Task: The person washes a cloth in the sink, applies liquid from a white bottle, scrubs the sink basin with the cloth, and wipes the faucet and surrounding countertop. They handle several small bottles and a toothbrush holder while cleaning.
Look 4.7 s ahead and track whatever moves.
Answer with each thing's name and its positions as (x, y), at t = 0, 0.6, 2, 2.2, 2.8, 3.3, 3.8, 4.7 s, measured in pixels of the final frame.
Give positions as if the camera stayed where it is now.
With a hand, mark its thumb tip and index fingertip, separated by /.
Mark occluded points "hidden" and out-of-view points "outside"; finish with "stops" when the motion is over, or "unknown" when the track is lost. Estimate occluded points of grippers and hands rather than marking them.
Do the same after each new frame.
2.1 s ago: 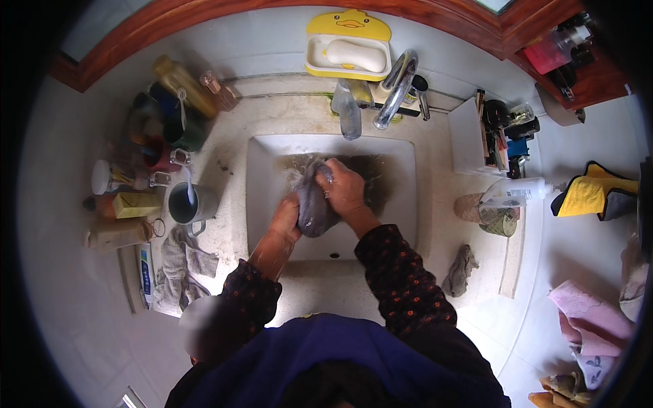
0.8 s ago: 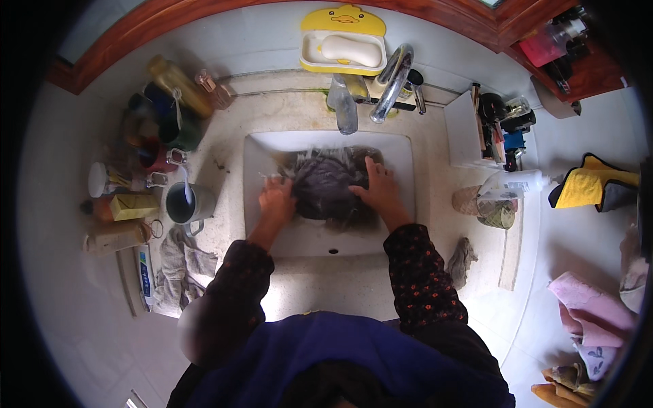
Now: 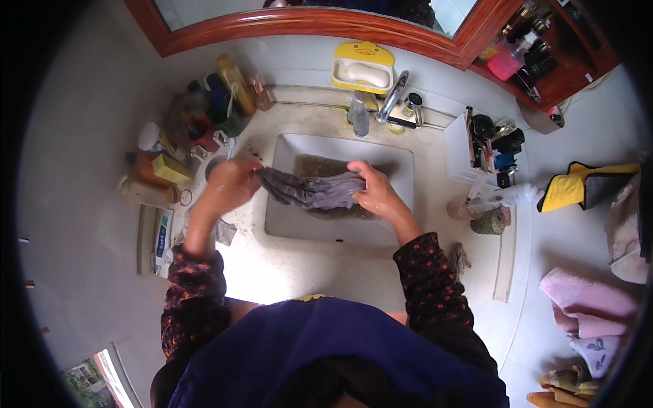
purple-gray cloth: (314, 191) (339, 166) (350, 195) (343, 193) (341, 193) (345, 195) (336, 199) (298, 203)
left hand: (256, 182)/(260, 167) (345, 217)/(350, 202) (360, 204)/(358, 196) (351, 213)/(350, 198) (352, 200)/(354, 206) (344, 215)/(350, 207) (344, 214)/(347, 212) (293, 234)/(290, 207)
right hand: (356, 191)/(351, 168) (350, 125)/(359, 77) (346, 174)/(348, 158) (339, 172)/(342, 148) (335, 167)/(337, 162) (346, 170)/(344, 154) (326, 173)/(330, 168) (323, 208)/(325, 194)

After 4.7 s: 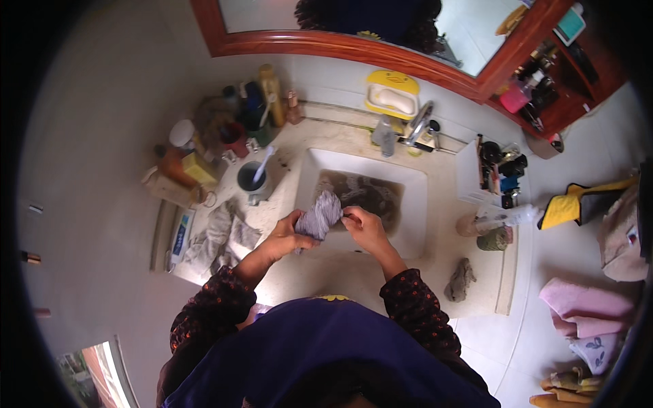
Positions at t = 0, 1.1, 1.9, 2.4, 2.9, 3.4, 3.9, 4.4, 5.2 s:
purple-gray cloth: (320, 215) (314, 237) (302, 230) (270, 225) stops
gray mug with toothbrush: (254, 181) (487, 262) (497, 268) stops
left hand: (316, 243)/(314, 218) (311, 253)/(310, 240) (291, 248)/(293, 230) (266, 244)/(256, 220) stops
right hand: (342, 221)/(344, 208) (477, 273)/(482, 272) (448, 268)/(449, 262) (359, 214)/(359, 204) (358, 211)/(359, 200) (369, 207)/(369, 198) (356, 208)/(352, 203) (357, 207)/(357, 209) (359, 213)/(358, 200)

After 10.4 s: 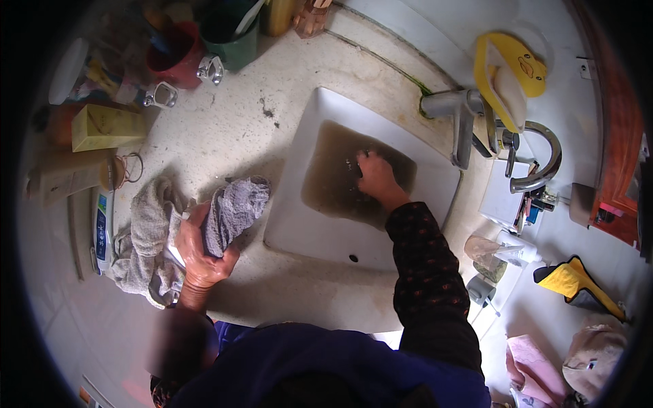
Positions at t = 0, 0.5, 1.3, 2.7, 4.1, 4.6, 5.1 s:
purple-gray cloth: (236, 212) (233, 212) (235, 211) (236, 216) (226, 189) (207, 177) (208, 183)
thin dark hairpin: hidden hidden hidden hidden (397, 184) (458, 272) hidden
left hand: (224, 243)/(206, 206) (222, 240)/(207, 205) (224, 241)/(206, 204) (226, 242)/(207, 206) (221, 229)/(202, 192) (202, 202)/(189, 178) (216, 219)/(191, 185)
right hand: (363, 179)/(362, 162) (359, 177)/(359, 160) (359, 165)/(367, 160) (358, 177)/(360, 162) (398, 190)/(397, 171) (459, 271)/(462, 266) (451, 261)/(453, 255)

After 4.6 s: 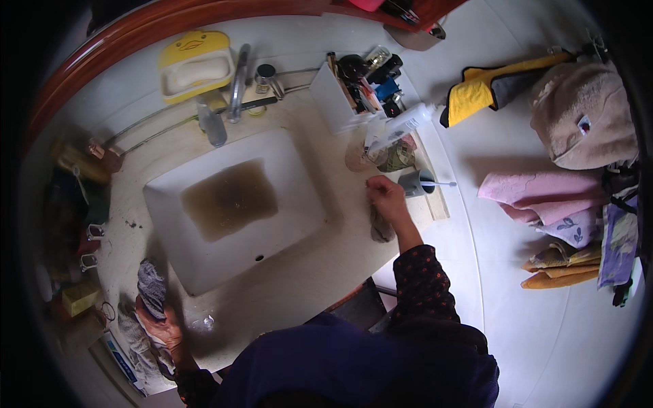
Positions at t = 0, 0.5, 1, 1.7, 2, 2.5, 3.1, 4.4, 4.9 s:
purple-gray cloth: (152, 287) (150, 288) (158, 288) (162, 289) (162, 288) (160, 287) (148, 251) (351, 250) (351, 250)
small gray-brown rag: (381, 224) (381, 224) (381, 224) (381, 224) (381, 224) (381, 224) (381, 224) (382, 213) (190, 170)
left hand: (157, 303)/(140, 295) (163, 305)/(139, 296) (173, 310)/(147, 298) (175, 313)/(149, 298) (176, 311)/(149, 297) (174, 311)/(149, 297) (166, 281)/(147, 256) (189, 290)/(184, 276) (145, 303)/(131, 289)
right hand: (368, 189)/(367, 183) (351, 190)/(348, 184) (231, 198)/(226, 191) (233, 199)/(228, 189) (235, 200)/(230, 193) (226, 203)/(220, 190) (165, 260)/(160, 224) (381, 223)/(393, 203) (213, 167)/(215, 145)

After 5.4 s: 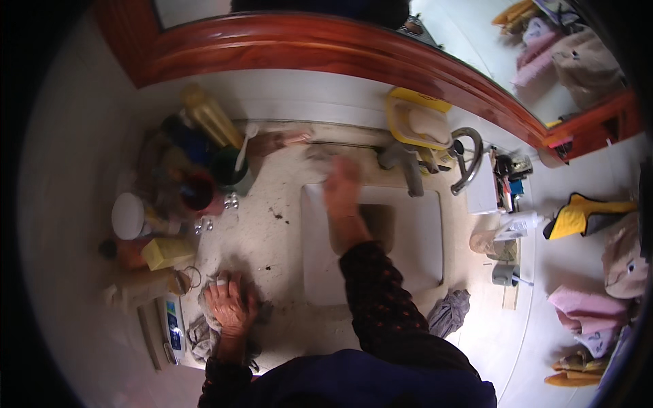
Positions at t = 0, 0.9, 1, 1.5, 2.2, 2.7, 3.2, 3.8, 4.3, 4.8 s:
small gray-brown rag: (326, 161) (360, 153) (337, 150) (374, 139) (318, 134) (298, 126) (352, 134) (358, 137) (302, 119) (307, 137)
small pink perfume bottle: (276, 141) (305, 158) (312, 168) (233, 301) (233, 308) stops
left hand: (251, 292)/(236, 270) (299, 172)/(300, 154) (304, 187)/(305, 167) (240, 311)/(238, 299) (236, 318)/(236, 302) (239, 324)/(238, 306) stops
right hand: (327, 176)/(328, 161) (351, 169)/(358, 157) (331, 171)/(335, 158) (359, 146)/(377, 133) (313, 145)/(319, 125) (305, 131)/(291, 115) (347, 136)/(355, 125) (366, 130)/(377, 127) (284, 136)/(295, 125) (324, 127)/(334, 124)

